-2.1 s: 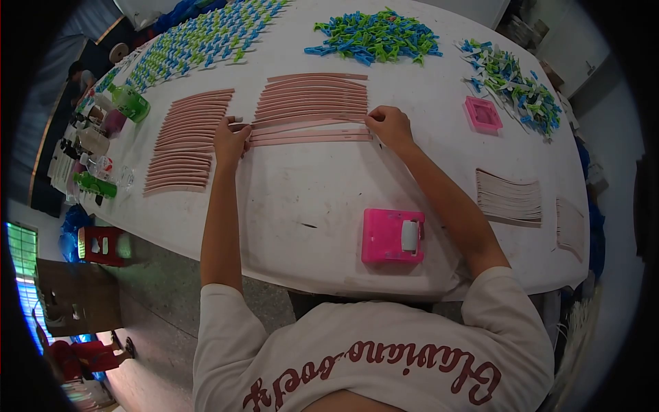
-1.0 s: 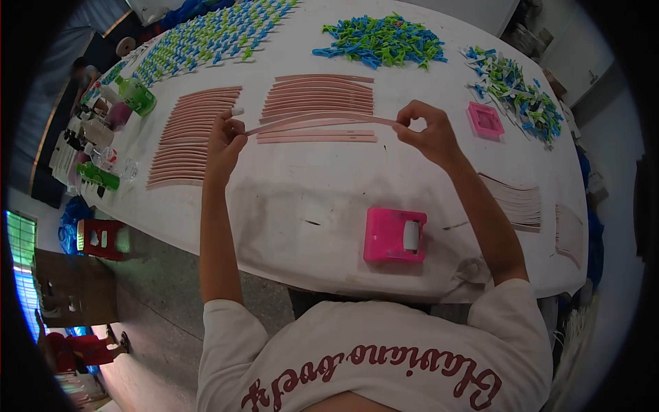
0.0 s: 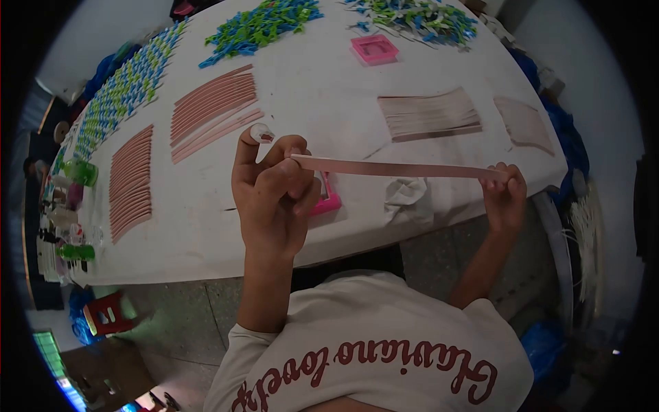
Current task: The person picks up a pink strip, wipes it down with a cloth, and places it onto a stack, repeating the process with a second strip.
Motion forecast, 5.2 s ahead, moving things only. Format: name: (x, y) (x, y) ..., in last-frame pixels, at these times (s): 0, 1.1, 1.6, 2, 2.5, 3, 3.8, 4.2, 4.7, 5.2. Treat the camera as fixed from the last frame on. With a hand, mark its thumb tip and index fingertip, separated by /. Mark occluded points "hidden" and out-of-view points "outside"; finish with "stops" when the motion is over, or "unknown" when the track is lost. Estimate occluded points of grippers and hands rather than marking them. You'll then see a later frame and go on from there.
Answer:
long pink strip: (407, 170) (444, 150) (440, 144) (389, 102) (370, 105) (395, 114) (467, 128) (472, 132) (467, 146) (476, 144)
white cloth: (408, 200) (435, 210) (445, 212) (407, 179) (471, 218) (441, 223) (401, 194) (404, 200) (418, 196) (432, 189)
left hand: (286, 165)/(264, 132) (378, 162)/(356, 142) (365, 159)/(339, 137) (298, 141)/(280, 138) (284, 141)/(251, 131) (322, 133)/(294, 128) (393, 147)/(362, 136) (414, 167)/(375, 160) (410, 178)/(381, 168) (406, 180)/(381, 177)
right hand: (511, 180)/(503, 179) (463, 197)/(459, 195) (471, 209)/(461, 189) (428, 189)/(437, 187) (486, 206)/(492, 206) (489, 222)/(461, 232) (386, 209)/(383, 171) (377, 194)/(381, 164) (420, 189)/(396, 160) (433, 174)/(417, 160)

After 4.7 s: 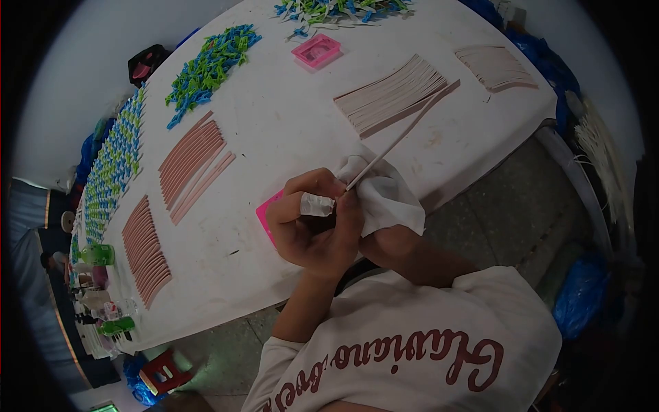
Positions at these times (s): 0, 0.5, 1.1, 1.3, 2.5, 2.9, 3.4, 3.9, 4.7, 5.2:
long pink strip: (406, 132) (414, 126) (413, 140) (409, 137) (397, 167) (403, 170) (388, 178) (370, 183) (309, 185) (286, 179)
white cloth: (383, 196) (396, 183) (404, 180) (404, 177) (449, 150) (492, 149) (494, 162) (483, 164) (437, 180) (426, 164)
left hand: (349, 193)/(309, 198) (341, 198)/(313, 206) (319, 212)/(275, 206) (331, 210)/(280, 193) (302, 229)/(257, 212) (286, 239)/(243, 223) (275, 240)/(233, 226) (252, 248)/(230, 239) (257, 216)/(247, 195) (243, 207)/(234, 193)
right hand: (372, 195)/(340, 173) (380, 174)/(360, 166) (404, 158)/(382, 157) (400, 162)/(379, 154) (453, 145)/(431, 113) (508, 136)/(487, 105) (525, 171)/(499, 119) (498, 161)/(481, 128) (431, 183)/(444, 152) (419, 163)/(420, 139)

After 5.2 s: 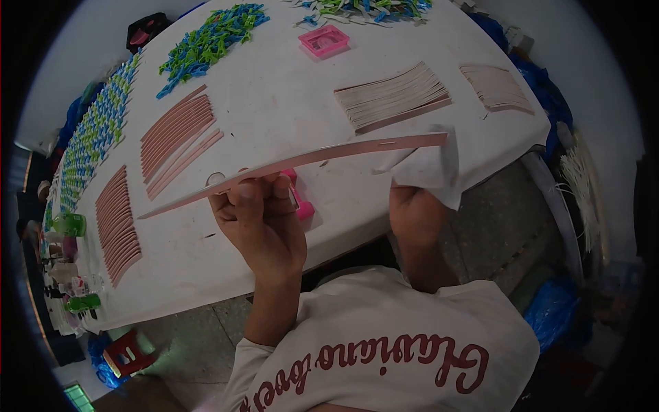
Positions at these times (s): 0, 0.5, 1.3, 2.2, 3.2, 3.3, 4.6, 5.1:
long pink strip: (291, 163) (316, 183) (308, 202) (262, 143) (326, 168) (329, 168) (336, 180) (325, 185)
white cloth: (427, 169) (356, 199) (413, 170) (497, 158) (383, 191) (384, 191) (355, 193) (334, 193)
left hand: (240, 187)/(231, 170) (299, 188)/(263, 181) (275, 210)/(235, 193) (258, 156)/(236, 163) (343, 174)/(315, 173) (345, 172)/(316, 174) (347, 197)/(291, 174) (326, 193)/(287, 174)
right hand: (421, 167)/(425, 143) (328, 201)/(331, 178) (430, 161)/(410, 135) (509, 156)/(503, 139) (381, 181)/(363, 160) (385, 182)/(362, 162) (374, 194)/(365, 161) (347, 199)/(347, 169)

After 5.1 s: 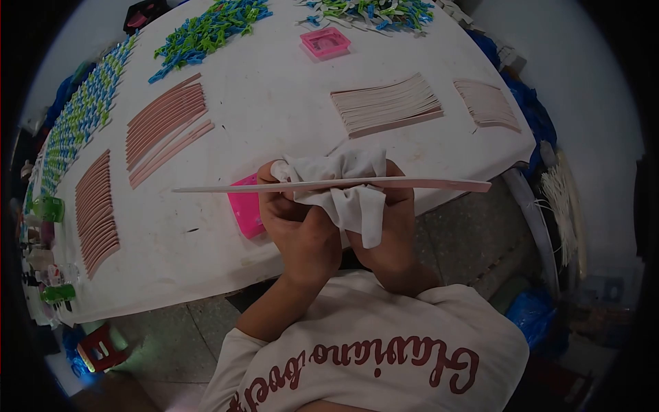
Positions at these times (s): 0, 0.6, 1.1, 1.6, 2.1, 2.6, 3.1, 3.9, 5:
long pink strip: (334, 183) (319, 171) (307, 173) (316, 181) (341, 180) (347, 192) (373, 179) (372, 173) (366, 189)
white cloth: (343, 192) (313, 185) (310, 187) (316, 190) (294, 196) (293, 206) (306, 202) (310, 184) (308, 197)
left hand: (333, 191)/(292, 169) (255, 201)/(271, 158) (259, 185)/(252, 160) (283, 187)/(266, 157) (237, 204)/(225, 165) (233, 227)/(218, 159) (272, 203)/(242, 158) (278, 190)/(235, 150) (285, 198)/(232, 154)
right hand: (358, 199)/(359, 169) (339, 221)/(339, 205) (380, 203)/(375, 184) (375, 196)/(383, 176) (413, 186)/(416, 170) (424, 191)/(426, 173) (448, 183)/(450, 169) (457, 193)/(454, 175) (453, 194)/(454, 179)

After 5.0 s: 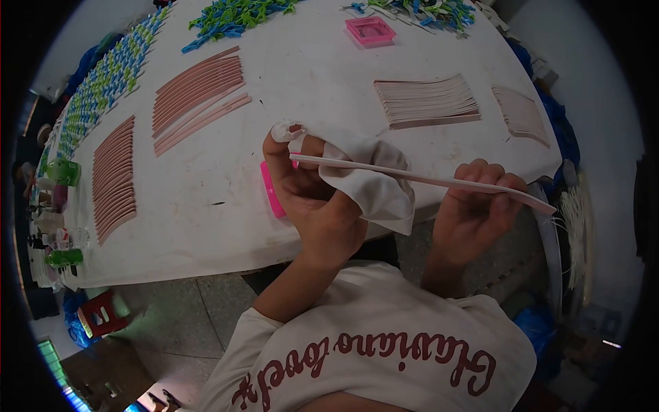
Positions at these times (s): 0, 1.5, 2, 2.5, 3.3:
long pink strip: (428, 180) (433, 181) (440, 181) (556, 214) (490, 119)
white cloth: (369, 180) (370, 184) (377, 185) (376, 206) (415, 166)
left hand: (347, 179)/(288, 125) (355, 186)/(293, 123) (343, 183)/(290, 125) (336, 194)/(305, 142) (417, 162)/(390, 130)
right hand: (502, 197)/(504, 183) (512, 205)/(511, 188) (517, 206)/(515, 192) (533, 166)/(529, 163) (522, 160)/(514, 151)

